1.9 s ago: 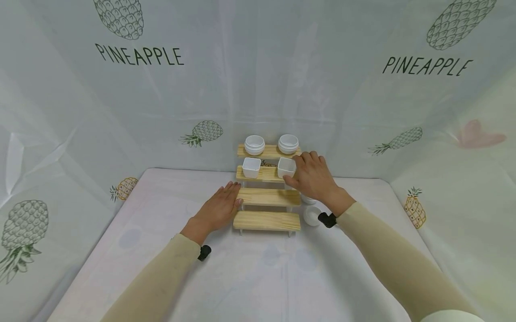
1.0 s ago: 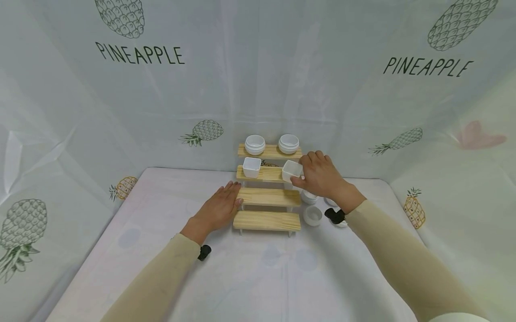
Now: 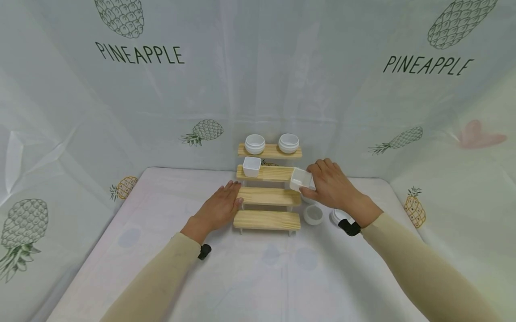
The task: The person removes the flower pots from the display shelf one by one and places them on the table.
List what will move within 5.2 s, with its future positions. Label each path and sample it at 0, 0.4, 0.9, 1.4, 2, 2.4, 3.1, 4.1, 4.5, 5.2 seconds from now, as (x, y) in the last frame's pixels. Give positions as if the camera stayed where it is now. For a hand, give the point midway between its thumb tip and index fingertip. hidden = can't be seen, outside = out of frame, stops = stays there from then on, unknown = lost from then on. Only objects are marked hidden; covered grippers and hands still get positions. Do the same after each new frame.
square white flower pot: (301, 180) (308, 194) (315, 221) (317, 237) stops
right hand: (308, 183) (315, 196) (324, 225) (325, 240) (327, 241) (327, 240) (327, 240) (327, 240) (326, 240) (294, 184)

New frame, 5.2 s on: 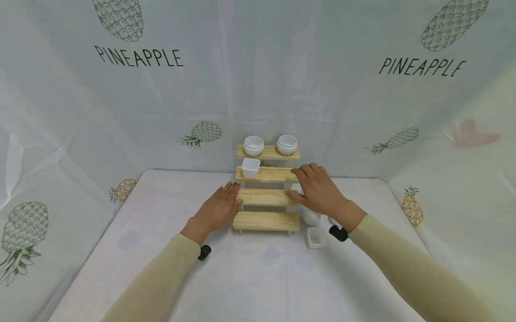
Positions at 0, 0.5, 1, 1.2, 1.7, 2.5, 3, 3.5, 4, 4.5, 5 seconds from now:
square white flower pot: (251, 167) (251, 167) (250, 168) (253, 169) (262, 177) (319, 199) (339, 222) (345, 235) (348, 236) stops
right hand: (292, 184) (257, 168) (256, 169) (258, 170) (268, 178) (326, 201) (345, 223) (352, 237) (355, 239) stops

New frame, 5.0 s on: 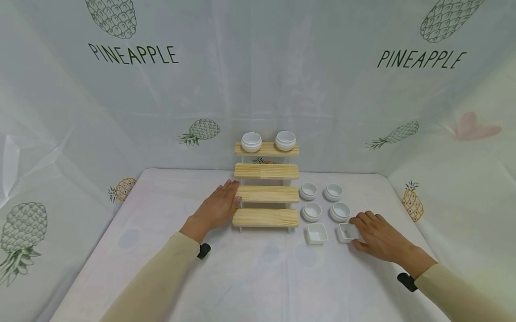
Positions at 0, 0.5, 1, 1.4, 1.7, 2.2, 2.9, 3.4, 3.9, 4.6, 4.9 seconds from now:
round white flower pot: (285, 140) (285, 140) (285, 140) (285, 140) (285, 140) (284, 141) (288, 147) (295, 160) (303, 189) (313, 238) (318, 248)
right hand: (356, 235) (355, 232) (334, 200) (308, 158) (294, 146) (289, 146) (294, 149) (301, 162) (309, 193) (319, 242) (323, 253)

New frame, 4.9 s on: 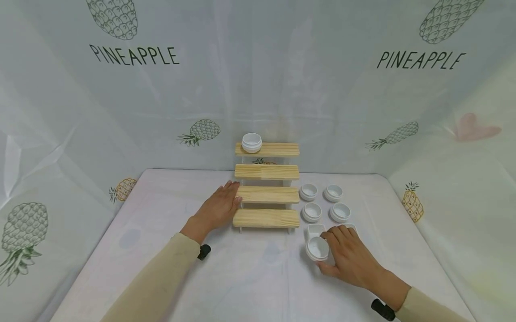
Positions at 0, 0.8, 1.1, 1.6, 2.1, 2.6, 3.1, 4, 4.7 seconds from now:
round white flower pot: (318, 249) (321, 259) stops
round white flower pot: (252, 143) (252, 143) (252, 143) (252, 143) (252, 143) (252, 143) (252, 143) (250, 143) (263, 154)
right hand: (323, 253) (326, 263) (326, 264) (326, 265) (325, 255) (303, 202) (270, 153) (253, 142) (267, 155)

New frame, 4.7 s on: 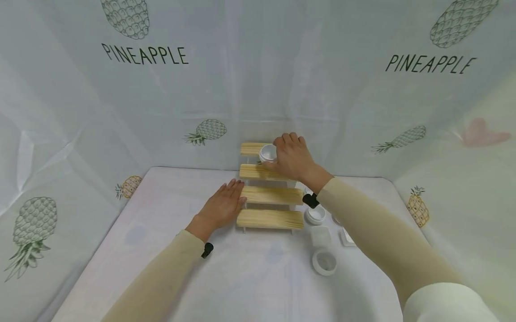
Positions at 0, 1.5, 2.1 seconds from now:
round white flower pot: (268, 155) (355, 258) hidden
right hand: (273, 156) (360, 261) unknown

